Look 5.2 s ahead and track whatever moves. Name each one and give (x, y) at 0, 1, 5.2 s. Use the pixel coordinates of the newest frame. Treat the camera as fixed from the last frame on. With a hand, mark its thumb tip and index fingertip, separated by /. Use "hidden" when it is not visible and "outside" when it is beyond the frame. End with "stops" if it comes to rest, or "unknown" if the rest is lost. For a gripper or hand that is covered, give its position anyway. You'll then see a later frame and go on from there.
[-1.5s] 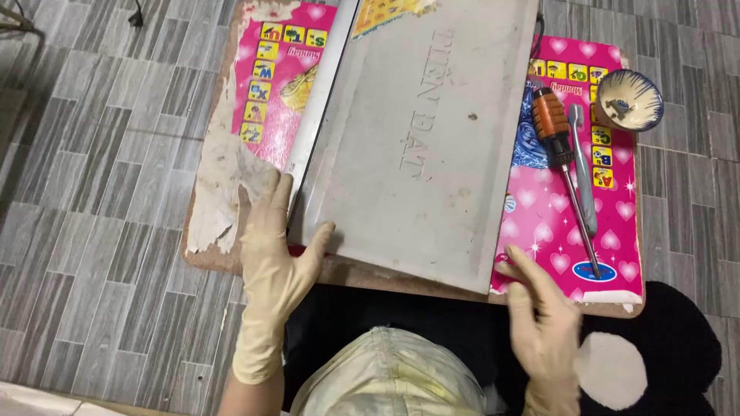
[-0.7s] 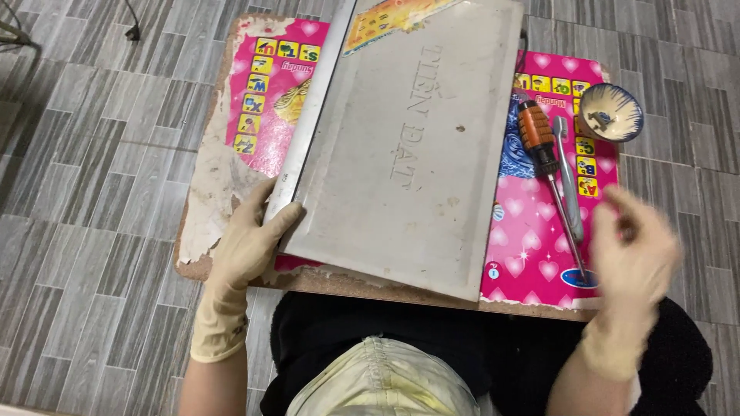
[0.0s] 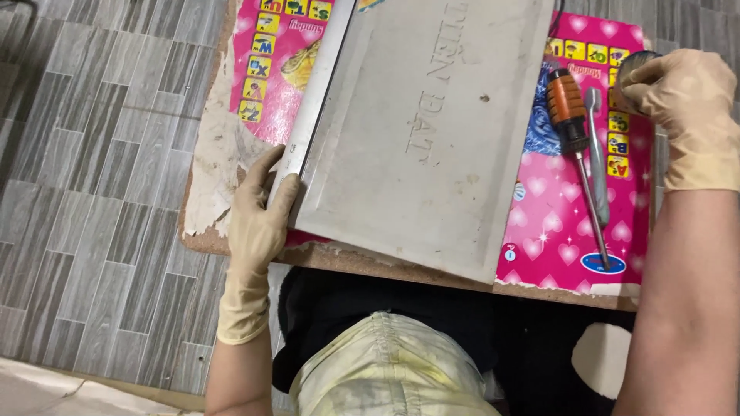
orange-handled screwdriver: (575, 141) (575, 141) (550, 359)
left hand: (294, 176)/(283, 147) (436, 318)/(445, 313) (369, 248)/(382, 246)
right hand: (623, 90)/(630, 85) (437, 326)/(443, 319) (599, 362)/(578, 361)

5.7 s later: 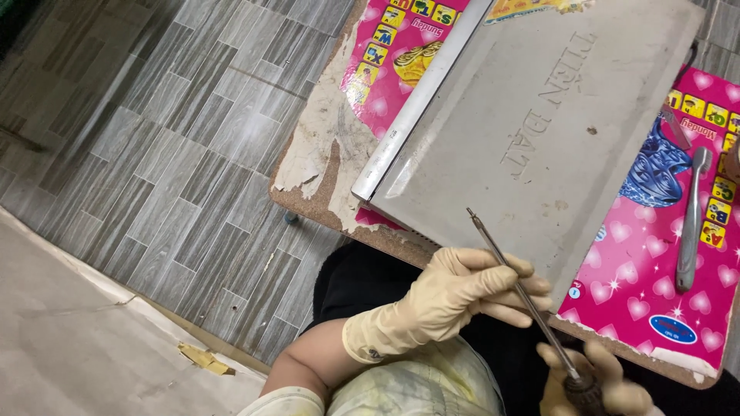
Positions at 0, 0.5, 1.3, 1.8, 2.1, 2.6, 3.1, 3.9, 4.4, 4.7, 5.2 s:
silver DVD player: (534, 99) (534, 99) (529, 103) (525, 105) (515, 117) (518, 117) (517, 114) (519, 100) (526, 87) (532, 91) (496, 94)
orange-handled screwdriver: (580, 387) (538, 366) (612, 248) (628, 234) (704, 129) (681, 67) (685, 71) (633, 267) (665, 249) (682, 242) (679, 268)
small metal screw: (469, 210) (513, 214) (645, 78) (617, 70) (658, 6) outside hidden hidden hidden hidden hidden
left hand: (512, 270)/(533, 272) (530, 285)/(542, 266) (406, 108)/(407, 100) (404, 126)/(406, 124) (434, 12)/(429, 7) outside outside (396, 163)/(392, 151) (420, 177)/(400, 151) (431, 195)/(439, 181) (408, 202)/(411, 194)
right hand: (547, 367)/(576, 360) (516, 375)/(511, 343) (583, 239)/(589, 223) (598, 228)/(606, 218) (662, 123)/(672, 116) (640, 72)/(650, 78) (643, 77)/(653, 76) (593, 252)/(613, 234) (613, 233)/(630, 211) (631, 228)/(649, 206) (652, 250)/(666, 262)

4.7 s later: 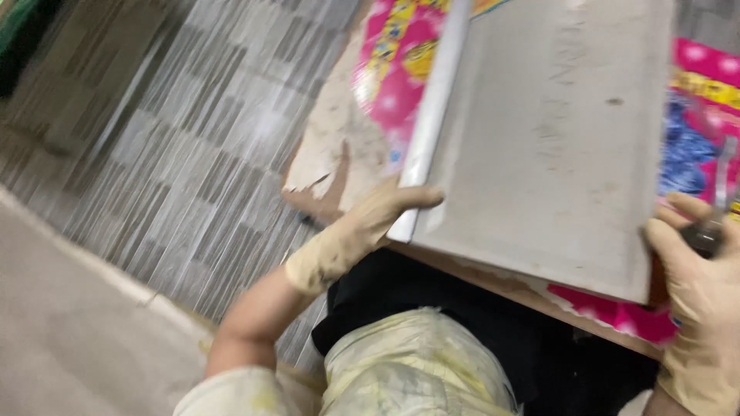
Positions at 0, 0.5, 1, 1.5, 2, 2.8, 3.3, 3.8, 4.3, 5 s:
silver DVD player: (541, 83) (504, 88) (502, 89) (508, 88) (506, 93) (504, 92) (507, 91) (507, 96) (512, 125) (513, 129)
orange-handled screwdriver: (704, 236) (702, 262) (680, 263) (683, 268) (653, 275) (653, 275) (653, 275) (653, 275) hidden hidden
left hand: (439, 195)/(447, 179) (417, 203)/(420, 194) (416, 199)/(411, 190) (416, 211)/(416, 189) (405, 196)/(409, 186) (411, 194)/(395, 178) (403, 186)/(393, 170) (404, 189)/(404, 194) outside outside
right hand: (650, 221)/(668, 198) (672, 243)/(688, 255) (652, 240)/(690, 246) (657, 256)/(712, 240) (416, 274)/(459, 235) (400, 254)/(407, 224) (555, 234)/(617, 182) (621, 161)/(647, 140) outside outside

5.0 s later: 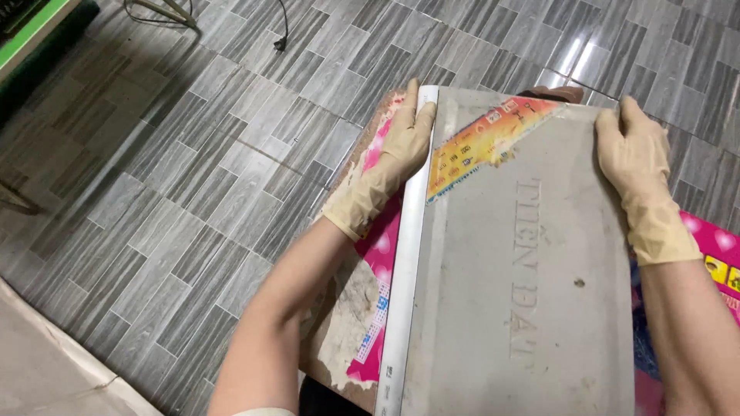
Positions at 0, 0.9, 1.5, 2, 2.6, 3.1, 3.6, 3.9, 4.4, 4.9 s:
silver DVD player: (511, 266) (507, 273) (508, 266) (502, 262) (526, 276) (534, 284) stops
left hand: (433, 106)/(414, 79) outside outside outside/(415, 414) outside outside outside outside outside outside
right hand: (611, 112)/(626, 103) outside outside outside outside outside outside outside outside outside

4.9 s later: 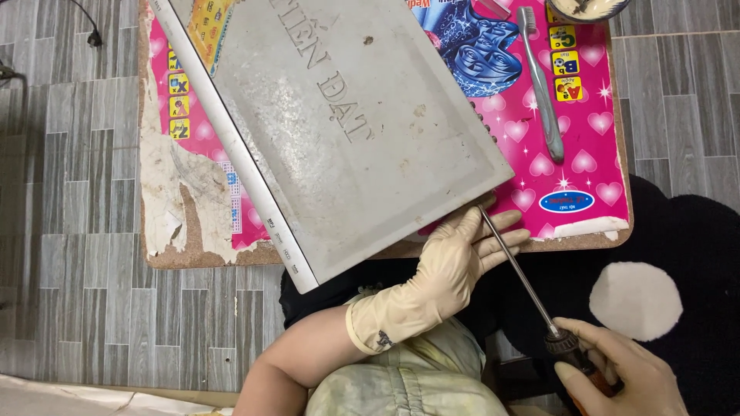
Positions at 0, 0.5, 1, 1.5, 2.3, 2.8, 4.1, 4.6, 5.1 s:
orange-handled screwdriver: (563, 344) (562, 346) (561, 346) (562, 343) (580, 348) (578, 348) (585, 346) (585, 342) (578, 347)
left hand: (476, 206)/(501, 209) (474, 203)/(505, 206) (476, 203)/(503, 200) (487, 217)/(507, 210) (540, 278)/(555, 289) (535, 272)/(546, 283) (522, 258)/(538, 261) (519, 254)/(534, 255) (510, 251)/(523, 253)
right hand: (563, 368)/(556, 318) (560, 369)/(554, 320) (561, 368)/(558, 321) (564, 366)/(555, 320) (590, 404)/(594, 345) (579, 391)/(587, 346) (606, 381)/(595, 353) (612, 356)/(602, 357) (606, 386)/(589, 347)

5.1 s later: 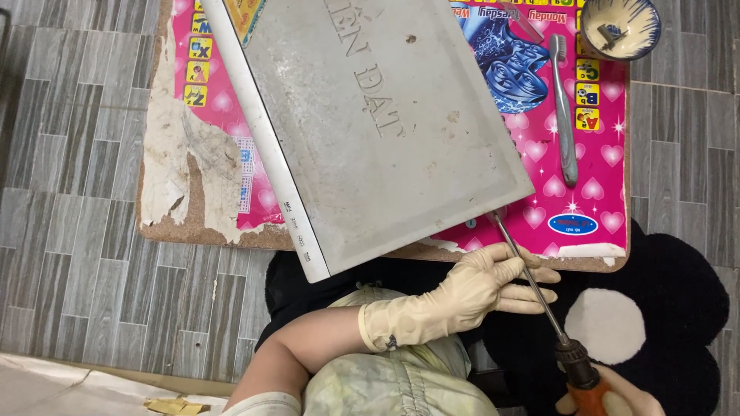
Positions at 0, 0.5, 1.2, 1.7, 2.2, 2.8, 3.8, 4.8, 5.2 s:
silver DVD player: (351, 61) (351, 61) (355, 65) (359, 73) (360, 75) stops
orange-handled screwdriver: (572, 359) (607, 352) (628, 350) (631, 338) (598, 343) (613, 355) (613, 352) (618, 349) (624, 344)
left hand: (525, 260)/(537, 264) (300, 249)/(309, 197) (335, 215)/(376, 219) (357, 220)/(398, 222) (360, 220)/(397, 220) (364, 225)/(400, 224) (580, 277)/(594, 282) (576, 265)/(592, 268) (575, 261)/(587, 263)
right hand: (588, 399)/(575, 361) (651, 403)/(650, 373) outside/(682, 408) (694, 406)/(696, 374) (622, 391)/(631, 347) (589, 374)/(637, 355) (601, 381)/(643, 366) (623, 397)/(656, 371) (625, 383)/(659, 363)

